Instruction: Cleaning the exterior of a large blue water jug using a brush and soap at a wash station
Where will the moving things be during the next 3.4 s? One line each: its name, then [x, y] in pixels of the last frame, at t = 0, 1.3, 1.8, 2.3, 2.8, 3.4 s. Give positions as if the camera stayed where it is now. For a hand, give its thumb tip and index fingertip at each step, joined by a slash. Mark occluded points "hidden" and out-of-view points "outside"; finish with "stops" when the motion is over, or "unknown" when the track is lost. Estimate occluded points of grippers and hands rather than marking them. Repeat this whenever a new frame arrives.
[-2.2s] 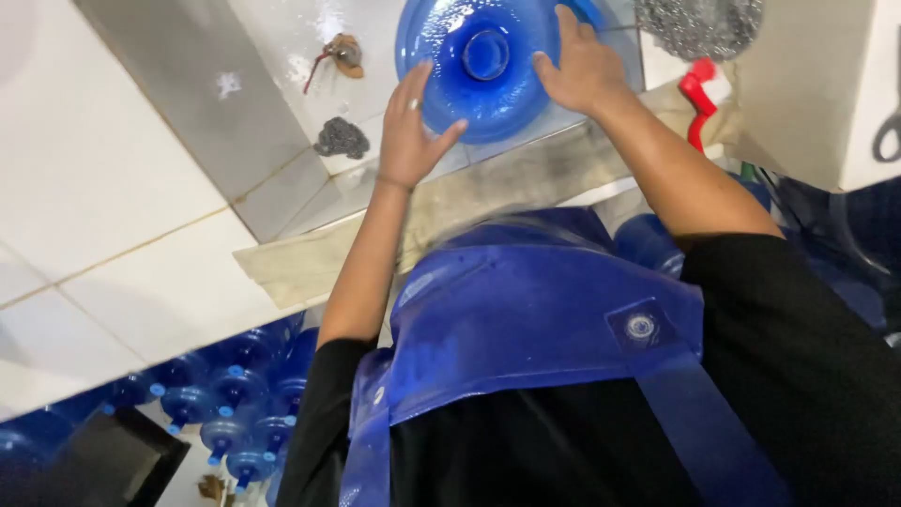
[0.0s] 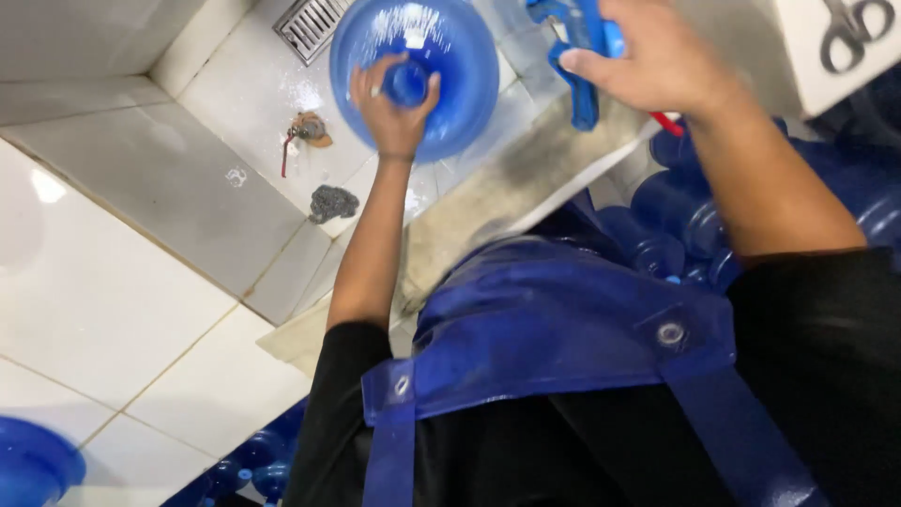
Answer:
large blue water jug: [414, 76] [438, 46] [461, 36] stops
small blue jug cap: [407, 83] hidden [397, 206] [211, 133] outside [50, 116]
blue plastic cap opener: [581, 56] [603, 96] [635, 91] stops
left hand: [437, 72]/[405, 57] [522, 135]/[492, 78] [337, 210]/[369, 161] unknown
right hand: [583, 70]/[591, 53] [617, 114]/[620, 116] [409, 236]/[370, 175] unknown

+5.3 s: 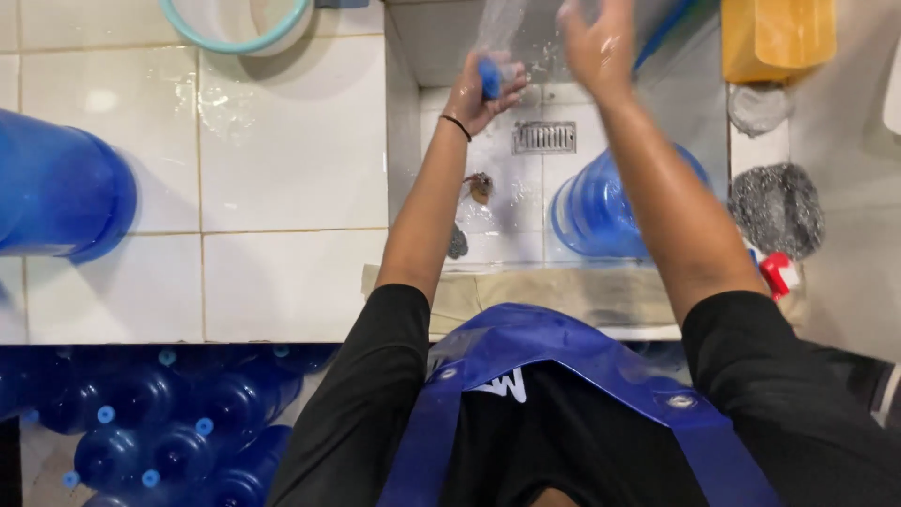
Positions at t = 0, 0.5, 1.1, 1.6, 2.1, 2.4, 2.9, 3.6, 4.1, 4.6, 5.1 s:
small blue jug cap: [489, 76] [497, 35] [541, 144] [572, 219] [599, 197] [582, 191] [573, 200] [534, 193] [504, 161] [504, 146] [513, 150]
red scrub brush: [777, 275] [777, 275] [777, 275] [815, 285] [637, 209] [635, 186] [612, 180] [553, 188] [514, 181] [526, 128] [517, 115]
left hand: [489, 49]/[504, 58] outside/[519, 12] [464, 205]/[463, 217] [570, 200]/[587, 203] [584, 170]/[614, 155] [564, 176]/[589, 157] [554, 177]/[578, 159] [524, 160]/[561, 145] [481, 142]/[514, 126] [477, 127]/[508, 113] [478, 122]/[521, 107]

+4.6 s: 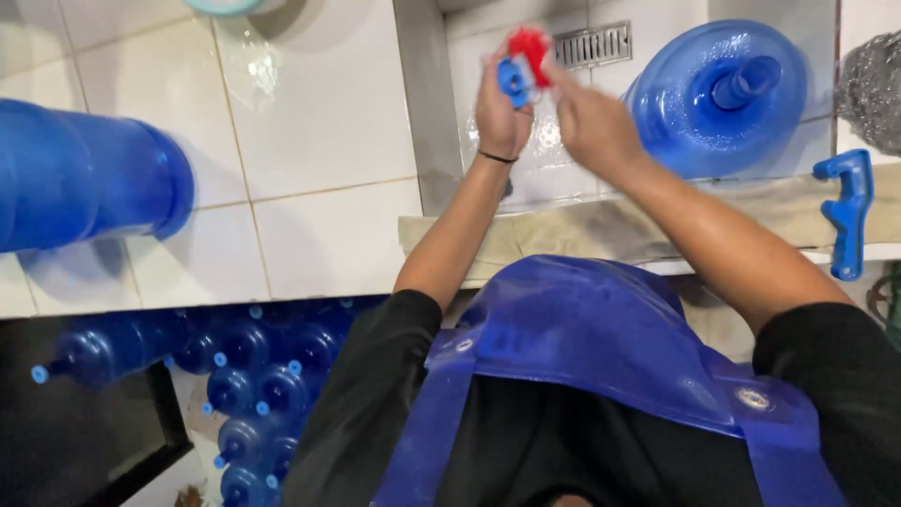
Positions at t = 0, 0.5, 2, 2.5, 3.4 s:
small blue jug cap: [512, 80] [524, 83] [513, 61] [507, 74] [502, 147]
red scrub brush: [531, 55] [517, 39] [513, 76] [514, 94] outside
left hand: [479, 63]/[513, 39] [479, 57]/[526, 30] [475, 53]/[519, 23] [472, 58]/[514, 30] [504, 123]/[514, 111]
right hand: [555, 118]/[537, 77] [542, 97]/[529, 61] [545, 114]/[530, 73] [551, 127]/[531, 81] outside

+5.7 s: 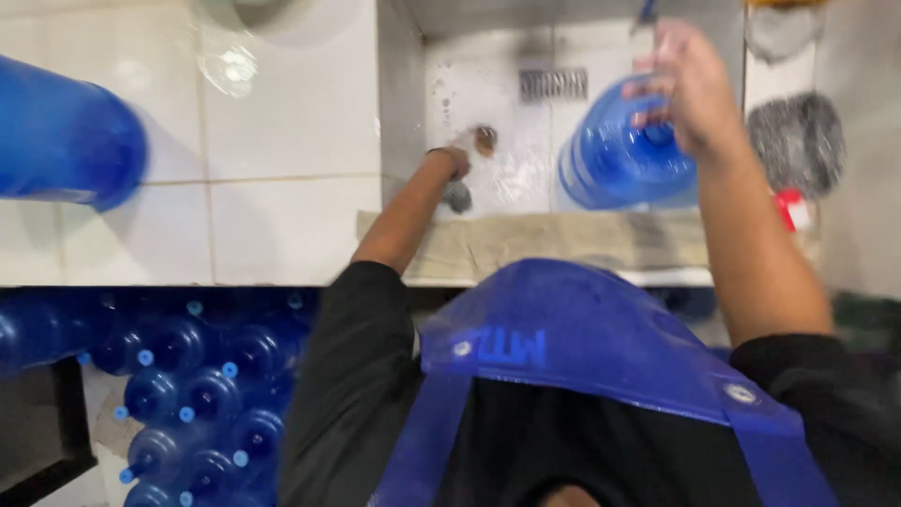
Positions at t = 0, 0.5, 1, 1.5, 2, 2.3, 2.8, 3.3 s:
small blue jug cap: hidden [496, 145] [516, 166] [569, 216] [579, 236] [577, 232] [570, 229] [566, 227]
left hand: [488, 152]/[484, 139] [484, 117]/[508, 123] [499, 134]/[532, 135] [555, 196]/[569, 199] [580, 238]/[575, 221] [580, 236]/[570, 221] [569, 230]/[565, 228] [574, 229]/[567, 212]
right hand: [658, 46]/[656, 40] [669, 229]/[677, 210] [616, 228]/[620, 202] [581, 224]/[579, 217] [587, 233]/[585, 228] [584, 235]/[590, 235] [566, 228]/[580, 228] [576, 223]/[579, 224]

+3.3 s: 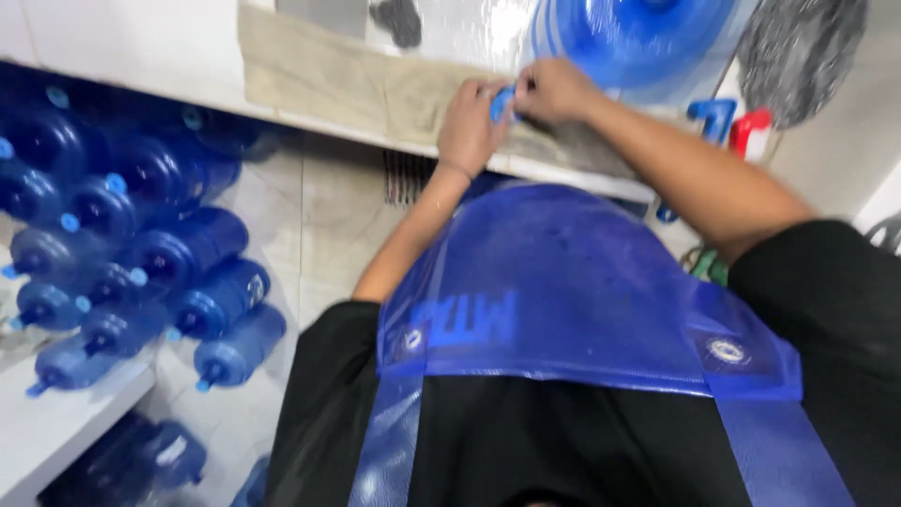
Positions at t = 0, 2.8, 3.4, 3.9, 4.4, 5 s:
small blue jug cap: [503, 103] [393, 2] hidden outside hidden hidden
left hand: [509, 108]/[507, 83] outside unknown
right hand: [517, 101]/[520, 103] [624, 120]/[631, 105] [662, 128]/[670, 109] [644, 120]/[650, 104] [611, 142]/[619, 127] [600, 61]/[606, 25]

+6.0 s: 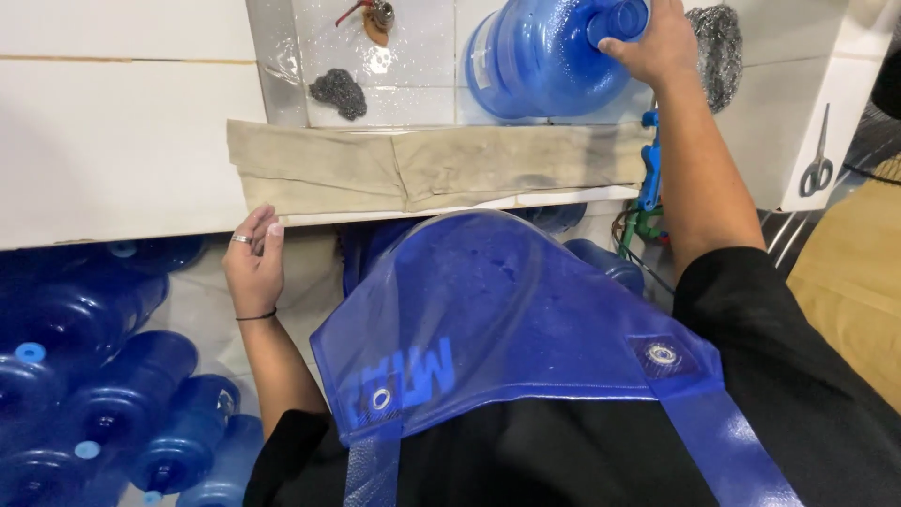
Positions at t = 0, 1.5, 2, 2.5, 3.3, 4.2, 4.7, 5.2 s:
large blue water jug: [556, 54] [554, 36] [554, 36] [554, 36] [545, 49] [557, 52] [562, 40] [491, 11]
long blue-handled bottle brush: hidden outside outside [824, 216] outside [656, 2] [729, 74] outside
left hand: [275, 227]/[266, 209] [318, 282]/[302, 272] [285, 196]/[271, 180] [406, 56]/[411, 25] [619, 59]/[630, 0] [624, 52]/[639, 0] [631, 50]/outside outside
right hand: [601, 42]/outside outside unknown

